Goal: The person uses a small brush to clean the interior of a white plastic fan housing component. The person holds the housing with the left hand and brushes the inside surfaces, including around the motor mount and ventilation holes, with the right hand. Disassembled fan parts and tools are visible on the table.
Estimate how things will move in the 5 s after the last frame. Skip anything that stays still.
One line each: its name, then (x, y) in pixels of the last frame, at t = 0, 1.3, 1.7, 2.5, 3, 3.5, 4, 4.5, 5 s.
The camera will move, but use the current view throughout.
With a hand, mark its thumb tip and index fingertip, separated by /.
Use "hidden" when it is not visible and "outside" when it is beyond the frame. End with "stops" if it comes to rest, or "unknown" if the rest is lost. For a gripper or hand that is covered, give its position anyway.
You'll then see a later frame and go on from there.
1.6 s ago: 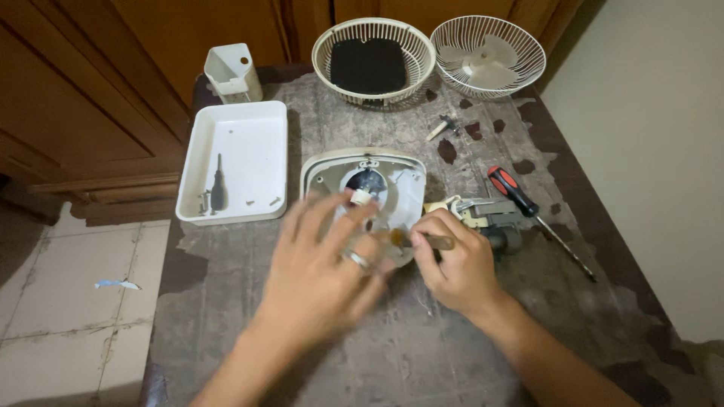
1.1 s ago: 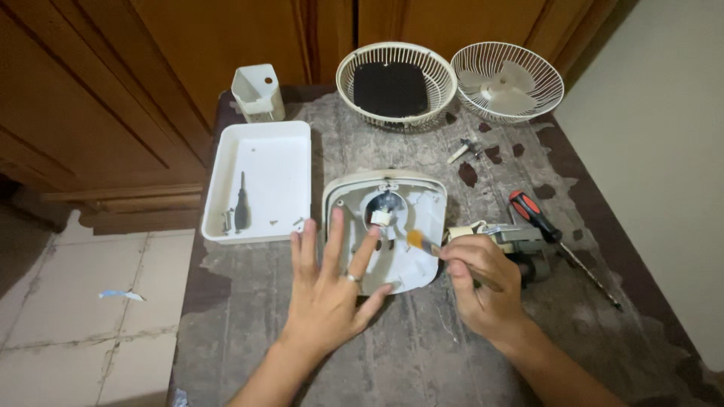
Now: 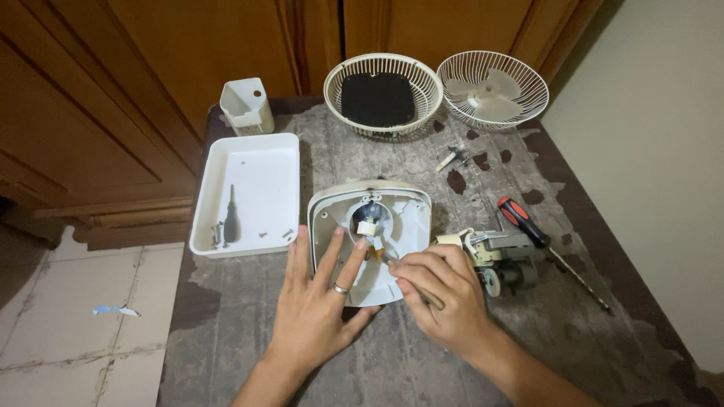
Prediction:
small wooden brush with orange bristles: (405, 277) (411, 284) (424, 283) (424, 280) (410, 273) (407, 276) stops
right hand: (399, 280)/(397, 272) (402, 282)/(404, 281) (416, 280)/(415, 279) (416, 278)/(417, 276) (401, 284)/(399, 274) (398, 286)/(396, 275) (399, 283)/(397, 276) (401, 285)/(398, 278) (402, 279)/(397, 274)

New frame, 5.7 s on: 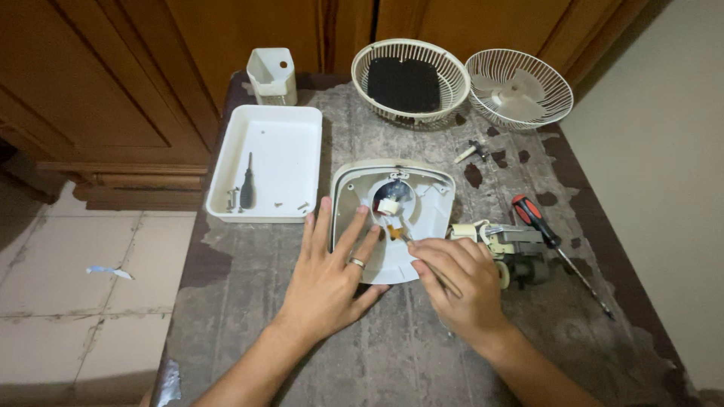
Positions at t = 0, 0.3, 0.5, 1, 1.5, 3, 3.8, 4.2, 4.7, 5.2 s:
small wooden brush with orange bristles: (423, 259) (423, 259) (421, 257) (423, 263) (425, 261) (422, 268) (420, 272) (424, 266) (433, 274) (430, 276)
left hand: (382, 291)/(375, 227) (382, 288)/(375, 225) (384, 287)/(374, 225) (385, 287)/(375, 224) (383, 287)/(372, 225) (369, 274)/(365, 252) (359, 257)/(315, 205) stops
right hand: (414, 263)/(414, 253) (413, 258)/(412, 247) (413, 259)/(412, 249) (416, 263)/(414, 259) (418, 261)/(418, 257) (411, 269)/(411, 265) (409, 271)/(410, 266) (413, 266)/(414, 262) (422, 271)/(423, 270) (421, 273)/(419, 274)

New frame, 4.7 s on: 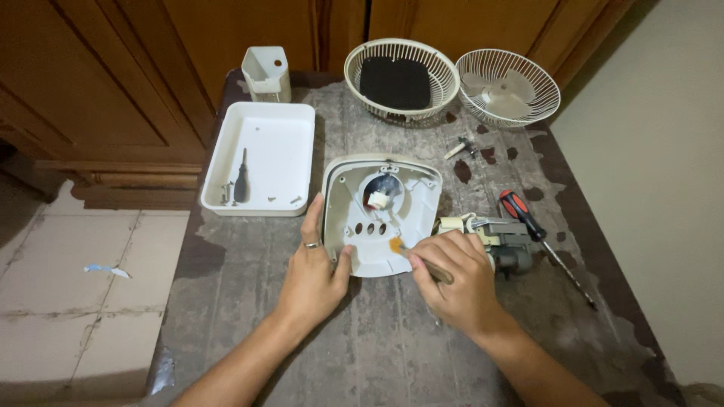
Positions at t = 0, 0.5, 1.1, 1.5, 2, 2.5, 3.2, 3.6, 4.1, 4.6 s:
small wooden brush with orange bristles: (421, 261) (419, 263) (417, 261) (418, 262) (421, 263) (411, 264) (407, 253) stops
right hand: (411, 258)/(411, 257) (409, 260)/(408, 262) (406, 260)/(404, 258) (409, 260)/(408, 258) (410, 260)/(406, 259) (403, 265)/(400, 262) (396, 256)/(394, 247) stops

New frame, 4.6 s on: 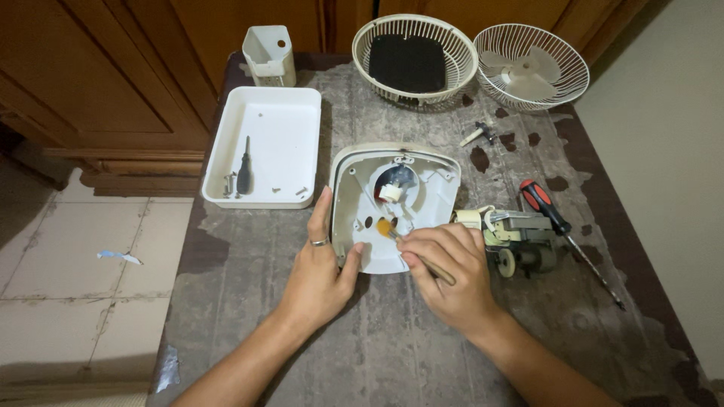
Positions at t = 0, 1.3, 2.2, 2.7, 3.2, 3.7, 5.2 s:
small wooden brush with orange bristles: (415, 251) (418, 264) (442, 257) (451, 254) (463, 258) (450, 250) (412, 265)
right hand: (403, 254)/(404, 249) (407, 258)/(407, 262) (430, 246)/(431, 253) (443, 245)/(443, 251) (453, 243)/(450, 253) (437, 239)/(441, 247) (398, 262)/(398, 259)

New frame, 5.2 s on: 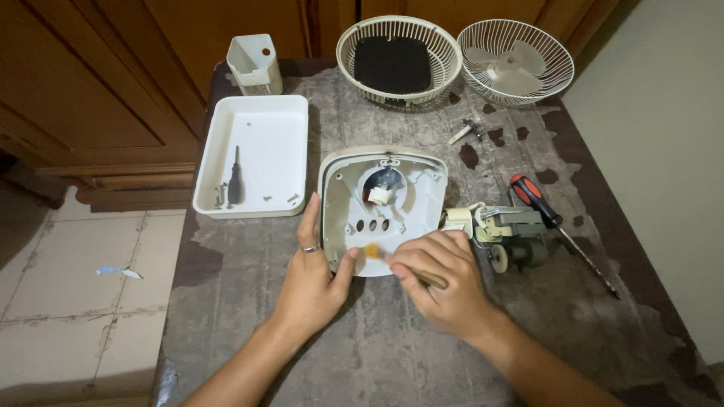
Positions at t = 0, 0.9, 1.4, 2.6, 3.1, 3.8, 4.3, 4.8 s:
small wooden brush with orange bristles: (405, 267) (403, 250) (404, 252) (399, 253) (396, 260) (391, 266) (394, 269) (397, 257)
right hand: (390, 265)/(390, 261) (391, 255)/(392, 242) (390, 255)/(387, 243) (386, 257)/(383, 241) (383, 259)/(382, 250) (377, 266)/(377, 257) (382, 266)/(381, 264) (384, 258)/(382, 250)

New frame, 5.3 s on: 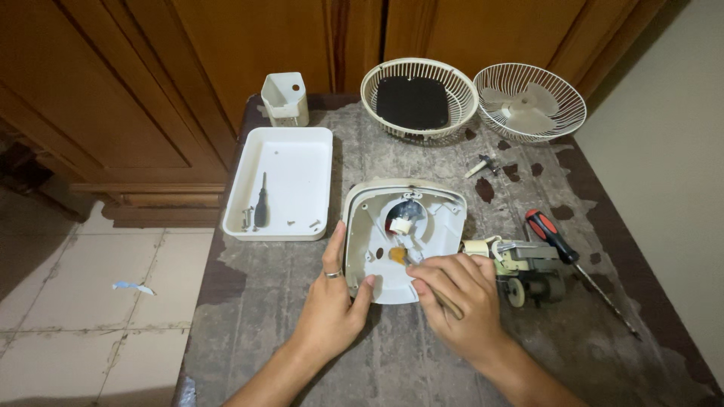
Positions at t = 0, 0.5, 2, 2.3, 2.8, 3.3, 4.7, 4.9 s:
small wooden brush with orange bristles: (425, 283) (424, 288) (414, 286) (412, 282) (410, 289) (398, 304) (402, 298) (403, 300)
left hand: (369, 279)/(330, 224) (370, 278)/(331, 223) (369, 282)/(331, 227) (347, 272)/(341, 225) stops
right hand: (413, 282)/(413, 273) (411, 283)/(408, 277) (408, 293)/(399, 272) (413, 291)/(404, 272) (413, 291)/(406, 283) (397, 308)/(392, 300) (401, 301)/(396, 299) (402, 298)/(396, 297)

